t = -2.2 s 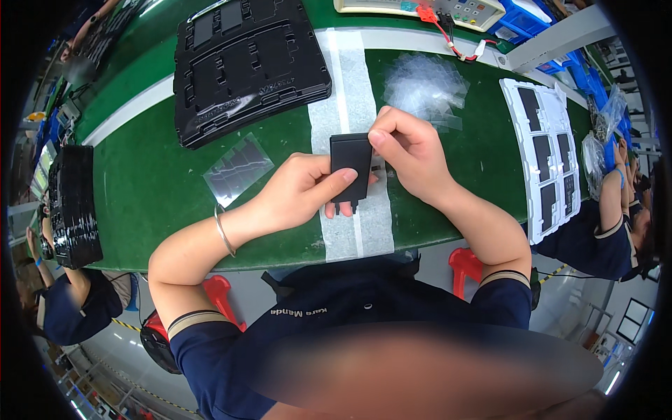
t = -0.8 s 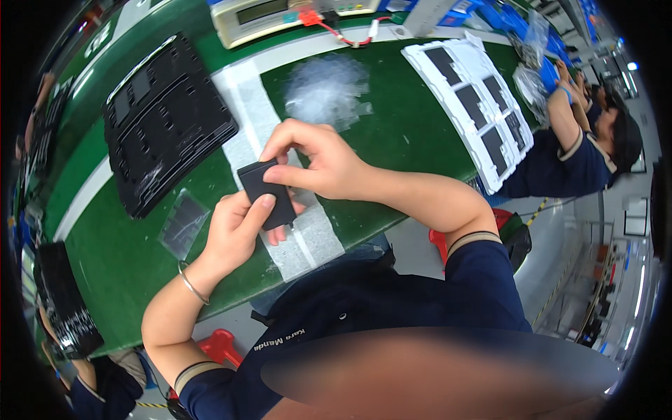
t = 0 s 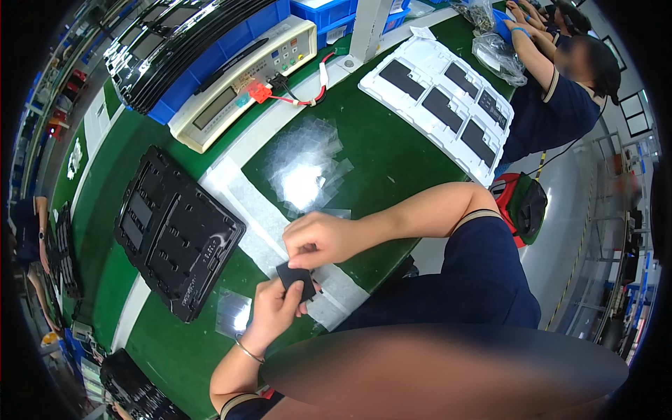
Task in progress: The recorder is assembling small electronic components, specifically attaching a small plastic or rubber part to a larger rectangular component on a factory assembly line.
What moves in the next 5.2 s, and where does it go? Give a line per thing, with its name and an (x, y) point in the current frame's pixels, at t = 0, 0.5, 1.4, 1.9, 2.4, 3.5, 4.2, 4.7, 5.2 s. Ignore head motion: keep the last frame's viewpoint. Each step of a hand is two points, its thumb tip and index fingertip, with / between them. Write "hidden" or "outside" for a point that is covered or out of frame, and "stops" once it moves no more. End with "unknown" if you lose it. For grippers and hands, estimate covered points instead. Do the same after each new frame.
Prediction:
black rectangular battery: (296, 280) (296, 282) (282, 269) (290, 273) (287, 269) (333, 249) stops
black tabbed adhesive strip: hidden hidden hidden (310, 289) (310, 289) (309, 272) (316, 272) stops
black tabbed adhesive strip: hidden hidden hidden (302, 298) (302, 298) (289, 274) stops
left hand: (299, 281)/(312, 286) (300, 284)/(312, 288) (282, 270)/(303, 274) (294, 276)/(304, 272) (297, 281)/(299, 276) (312, 318)/(303, 290) stops
right hand: (293, 267)/(302, 259) (295, 271)/(297, 263) (296, 269)/(281, 259) (312, 283)/(284, 280) (315, 287)/(286, 275) (356, 251)/(329, 244) (353, 256)/(325, 249) unknown

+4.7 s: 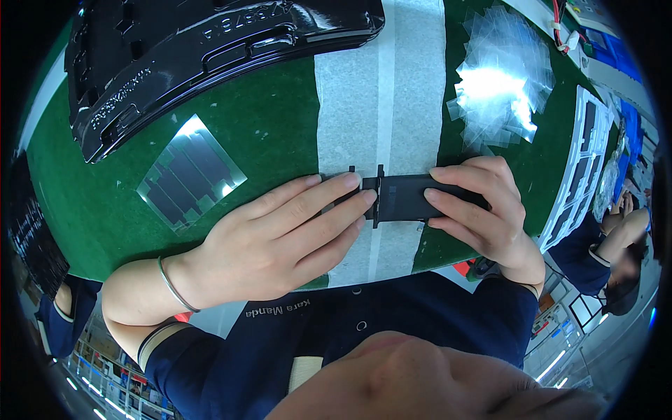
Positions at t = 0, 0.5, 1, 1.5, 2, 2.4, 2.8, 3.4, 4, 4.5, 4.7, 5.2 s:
black rectangular battery: (424, 196) (423, 195) (424, 194) (373, 301) (334, 316) (322, 306) (365, 315) (380, 335) (385, 315) (393, 308) (372, 305) (355, 306)
black tabbed adhesive strip: (373, 196) (372, 194) (374, 188) (362, 273) (341, 306) (314, 292) (370, 300) (389, 321) (388, 305) (392, 297) (380, 289) (358, 297)
black tabbed adhesive strip: (348, 178) (346, 183) (353, 182) (347, 253) (397, 329) (439, 171) (444, 205) stops
clear backing film strip: hidden hidden hidden (323, 278) (376, 349) (433, 272) (478, 183) stops
left hand: (321, 256)/(345, 221) (319, 256)/(347, 219) (326, 252)/(358, 234) (357, 328)/(362, 286) (337, 315)/(343, 312) (314, 305)/(313, 297) (358, 317)/(355, 318) (359, 347)/(365, 339) (361, 314)/(360, 323) (406, 317)/(383, 320) (360, 301)/(357, 305) (355, 295)/(358, 307)

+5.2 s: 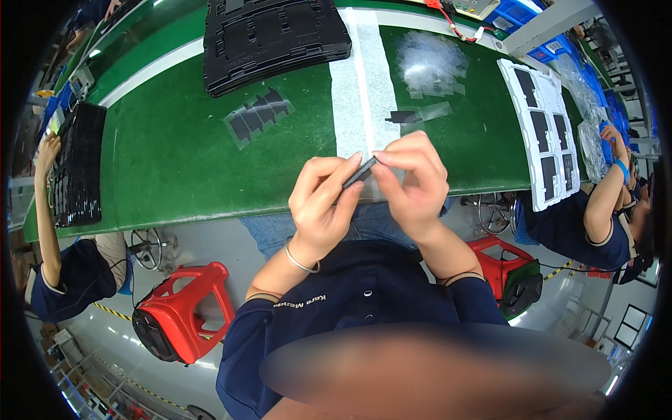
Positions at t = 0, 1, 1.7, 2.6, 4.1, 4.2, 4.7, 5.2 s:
black rectangular battery: (358, 174) (355, 173) (347, 173) (353, 172) outside stops
black tabbed adhesive strip: (360, 171) (369, 150) (359, 146) hidden hidden hidden hidden hidden
left hand: (360, 181)/(357, 156) (356, 179)/(360, 178) (341, 174)/(358, 171) (352, 174)/(356, 183) (321, 51)/(325, 50) (327, 236)/(329, 236) (282, 188)/(286, 176) (260, 168)/(262, 154)
right hand: (371, 170)/(376, 155) (360, 162)/(356, 139) (374, 159)/(377, 149) (359, 138)/(358, 149) (392, 182)/(392, 170) (406, 162)/(409, 151) (403, 158)/(407, 146) (393, 163)/(399, 148)

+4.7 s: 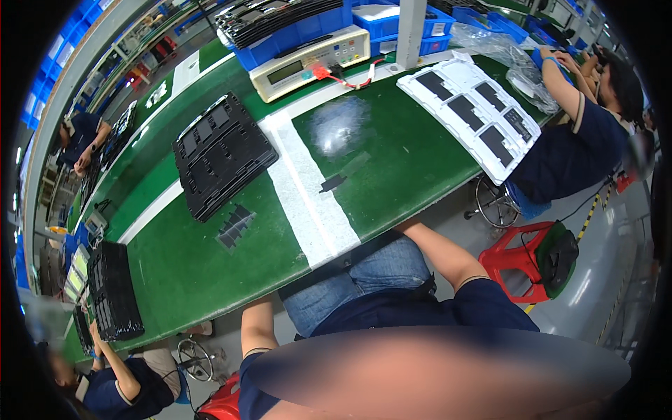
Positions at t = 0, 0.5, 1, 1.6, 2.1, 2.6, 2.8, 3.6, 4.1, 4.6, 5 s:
black rectangular battery: (204, 128) (204, 128) (204, 128) (204, 128) (204, 128) (204, 128) (204, 128) (204, 128) (206, 129) (246, 134) (299, 188)
black tabbed adhesive strip: (333, 183) (333, 183) (333, 183) (333, 183) (310, 178) (286, 173) (291, 174) (302, 201) (302, 201) (302, 201) hidden
left hand: (288, 277)/(288, 266) (264, 267)/(262, 255) (274, 265)/(271, 253) (279, 261)/(276, 248) (323, 331)/(336, 312) (280, 173)/(295, 168) (283, 173)/(291, 173) (269, 170)/(261, 150) (214, 127)/(195, 118) (250, 139)/(249, 138) (299, 195)/(307, 192)
right hand: (375, 212)/(374, 200) (365, 220)/(364, 205) (360, 206)/(359, 190) (353, 209)/(351, 192) (357, 264)/(319, 222) (303, 190)/(298, 187) (302, 175)/(297, 175) (328, 127)/(316, 108) (321, 144)/(311, 129) (307, 151)/(302, 142) (304, 166)/(306, 169)

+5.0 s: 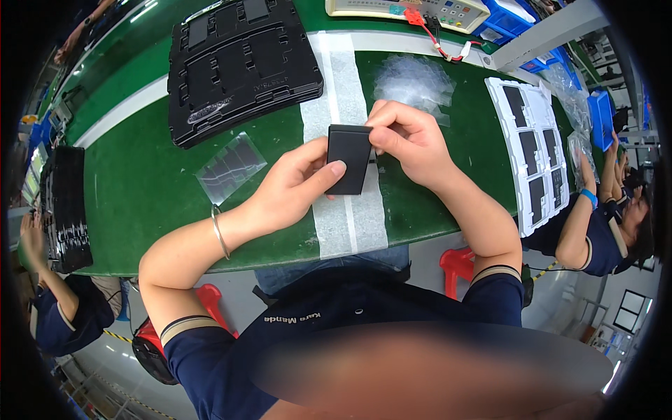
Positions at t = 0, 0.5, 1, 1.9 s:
black rectangular battery: (348, 160) (355, 181) (354, 180) (349, 169)
left hand: (343, 167)/(352, 164) (348, 181)/(365, 189) (348, 180)/(359, 193) (346, 169)/(363, 174)
right hand: (370, 136)/(366, 137) (393, 140)/(331, 137) (390, 124)/(344, 118) (377, 130)/(362, 136)

